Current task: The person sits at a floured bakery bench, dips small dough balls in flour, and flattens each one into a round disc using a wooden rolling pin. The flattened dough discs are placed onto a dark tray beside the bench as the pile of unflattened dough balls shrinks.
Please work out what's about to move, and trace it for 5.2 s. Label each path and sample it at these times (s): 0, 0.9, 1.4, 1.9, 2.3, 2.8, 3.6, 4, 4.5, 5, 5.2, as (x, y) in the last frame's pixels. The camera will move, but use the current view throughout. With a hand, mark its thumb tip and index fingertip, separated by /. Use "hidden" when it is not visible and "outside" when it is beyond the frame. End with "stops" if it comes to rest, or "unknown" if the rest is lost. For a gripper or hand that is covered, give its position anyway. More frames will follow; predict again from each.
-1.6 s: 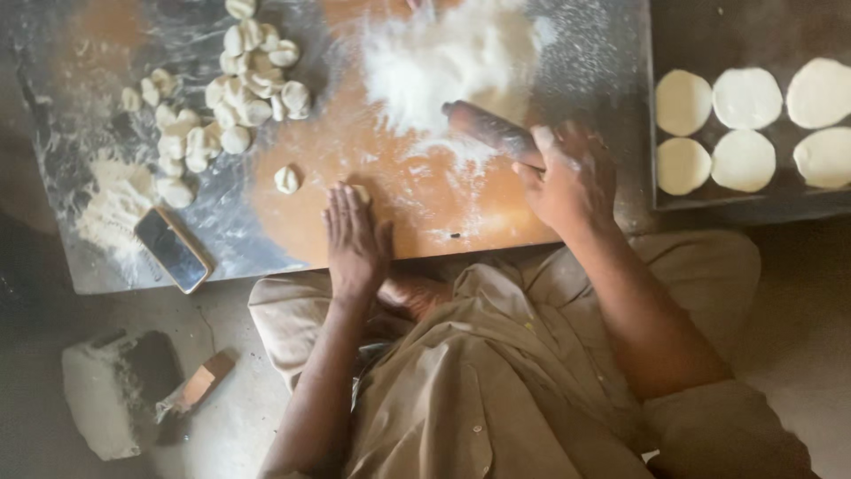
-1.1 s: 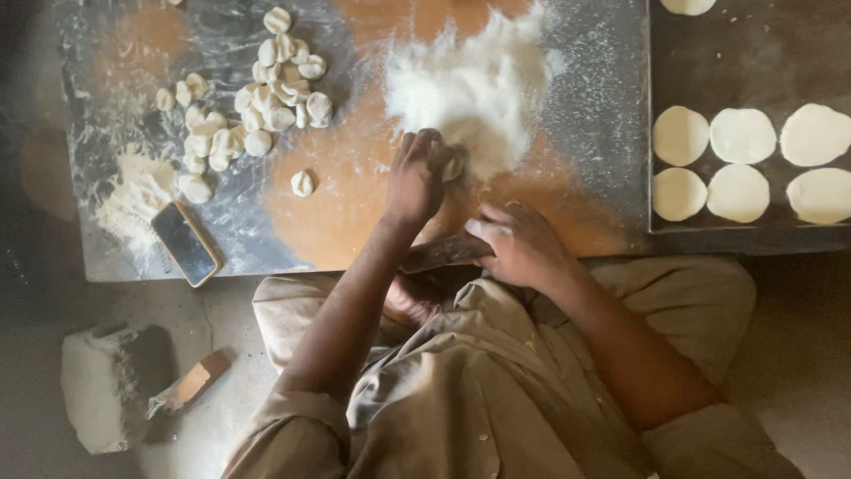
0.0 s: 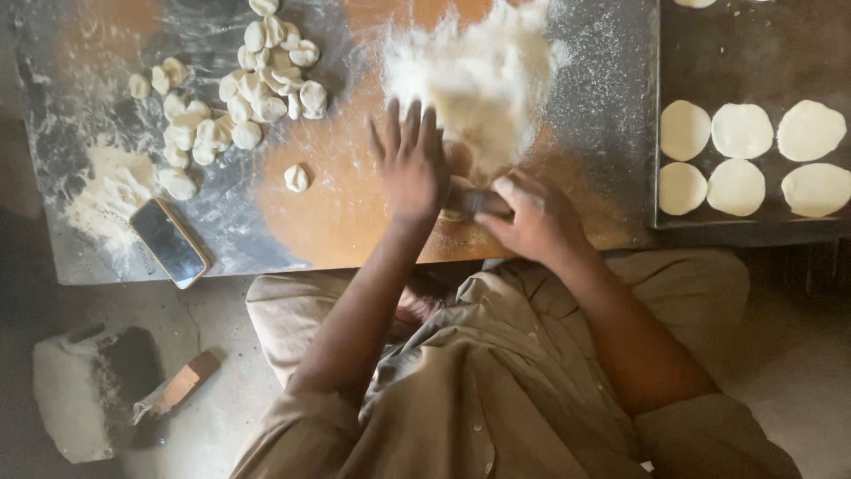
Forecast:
wooden rolling pin: (468, 200) (492, 176) (506, 163) (456, 255) (456, 266) (464, 194) (434, 228) (448, 226) (443, 259) (447, 251) (448, 248)
small dough piece: (456, 197) (675, 74) stops
small dough piece: (296, 177) (296, 177) (322, 194) (478, 164) (474, 164) (449, 208) (427, 205) (438, 203) (550, 113) (739, 81) (739, 81)
left hand: (436, 134)/(427, 110) (593, 150)/(601, 128) (355, 227)/(326, 196) (462, 172)/(466, 147) (473, 200)/(480, 168) (438, 122)/(413, 87) (392, 187)/(389, 187) (413, 176)/(416, 170) (537, 121)/(532, 114) (548, 130)/(559, 116) (336, 94)/(304, 65)
right hand: (482, 217)/(498, 192) (488, 255)/(478, 237) (523, 192)/(539, 163) (495, 259)/(480, 230) (495, 264)/(479, 234) (480, 208)/(496, 190) (466, 245)/(471, 221) (466, 246)/(476, 218) (472, 263)/(465, 241) (473, 268)/(465, 244) (475, 252)/(475, 231)

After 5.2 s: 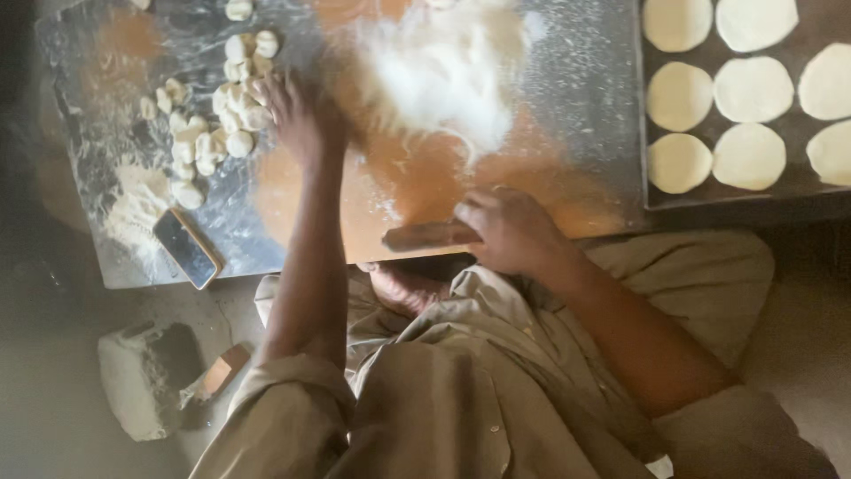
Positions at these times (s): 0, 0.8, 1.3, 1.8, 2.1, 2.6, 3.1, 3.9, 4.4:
wooden rolling pin: (436, 236) (431, 235) (432, 249) (446, 181) (449, 224) (428, 191) (441, 224) (481, 186) (485, 186)
small dough piece: hidden (397, 134) (410, 147) (427, 176) (437, 194) (417, 204) (427, 215) (381, 144) (381, 144)
left hand: (321, 87)/(285, 62) (403, 134)/(392, 109) (429, 175)/(421, 145) (401, 95)/(388, 73) (431, 187)/(433, 169) (403, 125)/(396, 129) (419, 223)/(416, 208) (435, 192)/(421, 162) (440, 191)/(431, 169)
right hand: (464, 239)/(463, 216) (473, 244)/(455, 211) (464, 251)/(460, 222) (456, 189)/(471, 166) (476, 236)/(463, 201) (444, 211)/(462, 192) (454, 237)/(457, 205) (684, 110)/(692, 116) outside

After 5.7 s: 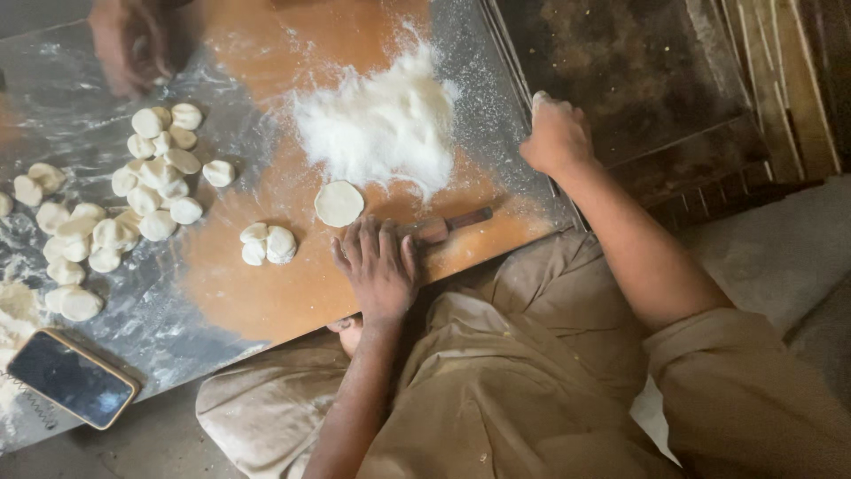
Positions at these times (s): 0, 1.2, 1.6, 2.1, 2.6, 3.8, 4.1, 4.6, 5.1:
wooden rolling pin: (433, 232) (388, 246) (386, 257) (384, 268) (424, 173) (404, 282) (401, 251) (413, 256) (401, 225)
small dough piece: (339, 204) (339, 204) (359, 204) (581, 152) stops
small dough piece: (281, 241) (281, 241) (281, 241) (281, 241) (265, 247) (378, 196) (381, 231) (393, 230) (384, 244)
dark metal baking tray: (618, 69) (619, 123) stops
left hand: (404, 238)/(386, 222) (335, 215)/(314, 200) (333, 176)/(333, 179) (513, 207)/(524, 186) (273, 265)/(247, 246) (398, 229)/(381, 198) (361, 221)/(331, 186) (380, 224)/(376, 211) (359, 167)/(350, 171)
right hand: (530, 143)/(541, 113) (409, 253)/(414, 212) (411, 259)/(407, 226) (411, 246)/(406, 230) (445, 195)/(458, 173) (435, 276)/(422, 251) (428, 254)/(429, 234) (437, 267)/(431, 244) (414, 236)/(423, 214)

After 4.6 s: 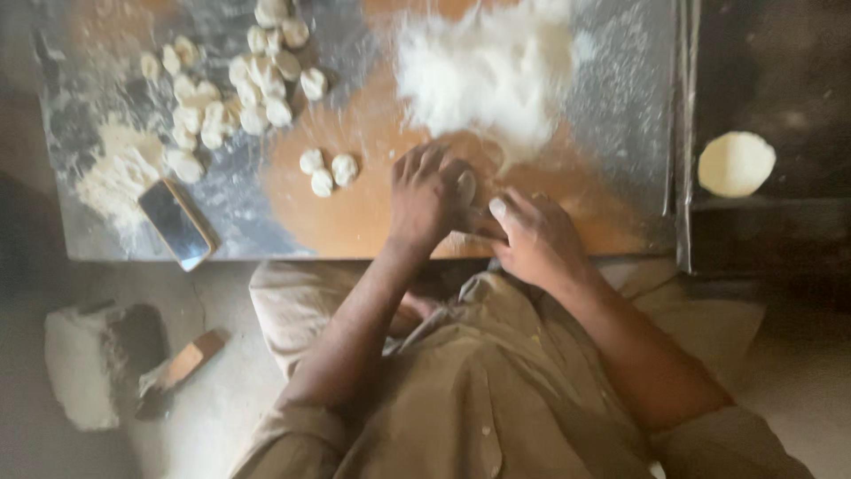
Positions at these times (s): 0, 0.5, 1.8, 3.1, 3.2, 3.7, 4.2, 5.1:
wooden rolling pin: (476, 222) (475, 185) (476, 198) (484, 243) (483, 243) (468, 214) (451, 208) (470, 187)
small dough piece: (465, 188) (453, 198) (816, 163) stops
small dough piece: (344, 169) (344, 169) hidden (467, 159) (456, 195) (459, 191) (437, 202) (797, 94)
left hand: (455, 177)/(455, 162) (454, 108)/(444, 111) (399, 149)/(377, 114) (486, 206)/(471, 157) (476, 230)/(460, 177) (444, 161)/(442, 150) (421, 148)/(415, 153) (748, 118)/(791, 99)
right hand: (495, 243)/(497, 216) (482, 202)/(499, 182) (510, 202)/(518, 197) (491, 262)/(494, 232) (491, 255)/(498, 226) (487, 230)/(497, 207) (473, 230)/(483, 202) (471, 245)/(471, 227)

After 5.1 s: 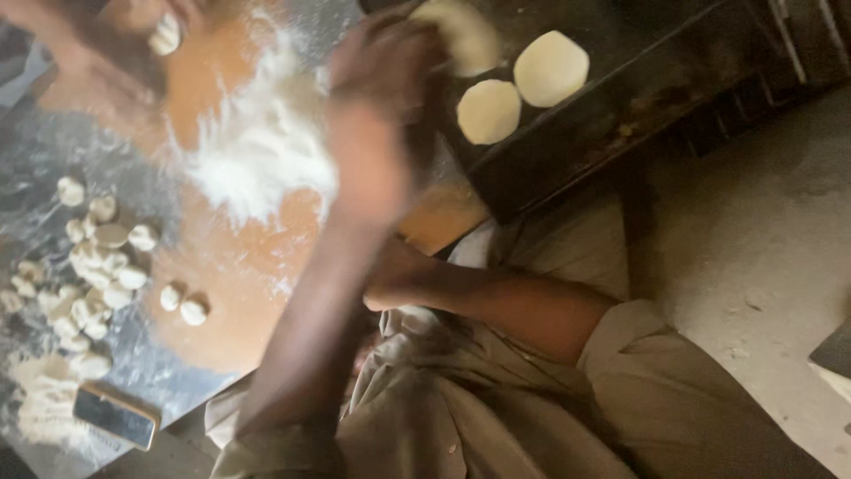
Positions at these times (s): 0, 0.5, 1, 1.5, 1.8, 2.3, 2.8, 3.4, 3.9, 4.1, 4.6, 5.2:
wooden rolling pin: (309, 245) (305, 231) (341, 168) (327, 182) (329, 173) (320, 206) (335, 290) (364, 284) (325, 232) (344, 262) (333, 241) (320, 214)
small dough piece: (459, 35) (611, 25) stops
small dough piece: (193, 311) (193, 311) (193, 311) (193, 311) (193, 311) (212, 304) (276, 231) (310, 239) (335, 246) (326, 239) (451, 39) (446, 48)
small dough piece: (170, 297) (170, 297) (170, 297) (170, 297) (170, 297) (170, 297) (170, 297) (170, 297) (170, 297) (170, 297) (170, 297) (203, 299)
left hand: (427, 83)/(430, 57) (405, 268)/(384, 227) (337, 222)/(297, 176) (286, 234)/(226, 241) (221, 145)/(187, 138) (272, 311)/(224, 302) (275, 240)/(267, 222) (347, 259)/(305, 228) (267, 176)/(239, 159) (305, 248)/(298, 232) (450, 77)/(449, 48) (250, 303)/(211, 294)
right hand: (353, 286)/(345, 271) (341, 238)/(340, 224) (363, 199)/(376, 168) (352, 207)/(364, 175) (352, 201)/(366, 167) (347, 224)/(343, 186) (366, 284)/(343, 257) (378, 291)/(359, 261) (336, 238)/(344, 213) (357, 273)/(347, 236) (360, 269)/(364, 254) (353, 225)/(358, 198)

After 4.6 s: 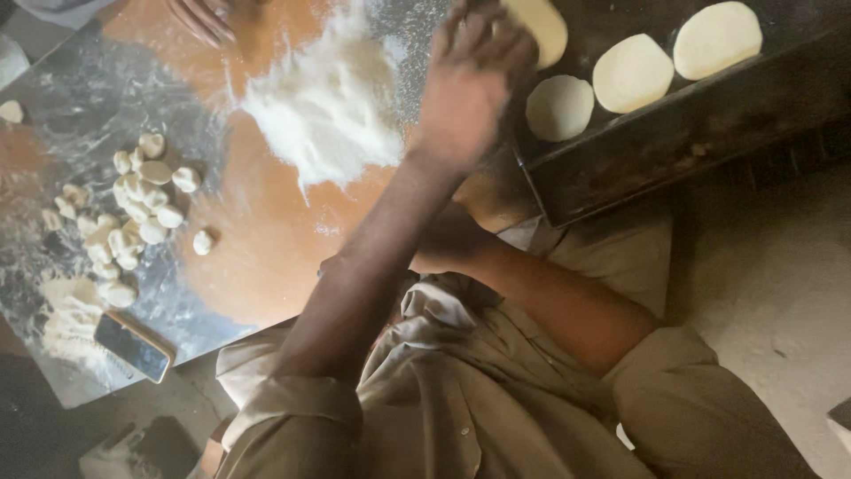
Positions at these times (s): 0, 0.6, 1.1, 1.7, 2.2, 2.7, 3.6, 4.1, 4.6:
wooden rolling pin: (373, 214) (364, 186) (365, 270) (388, 261) (372, 227) (380, 255) (375, 178) (366, 273) (371, 286)
small dough piece: (203, 242) (233, 251) (312, 186) (347, 223) (364, 213) (427, 76) outside stops
small dough piece: (186, 178) (186, 178) (186, 178) (186, 178) (186, 178) (186, 178) (261, 243) (330, 182) (334, 194)
left hand: (530, 69)/(536, 39) (278, 261)/(242, 247) (322, 204)/(319, 178) (384, 256)/(358, 208) (324, 191)/(302, 166) (410, 104)/(406, 101) (290, 254)/(256, 234) (325, 182)/(318, 165) (341, 210)/(350, 179)
right hand: (392, 247)/(398, 232) (395, 202)/(405, 176) (396, 266)/(379, 240) (406, 270)/(394, 238) (384, 243)/(389, 211) (404, 252)/(385, 222) (404, 198)/(413, 167) (402, 272)/(380, 244) (399, 272)/(385, 249)

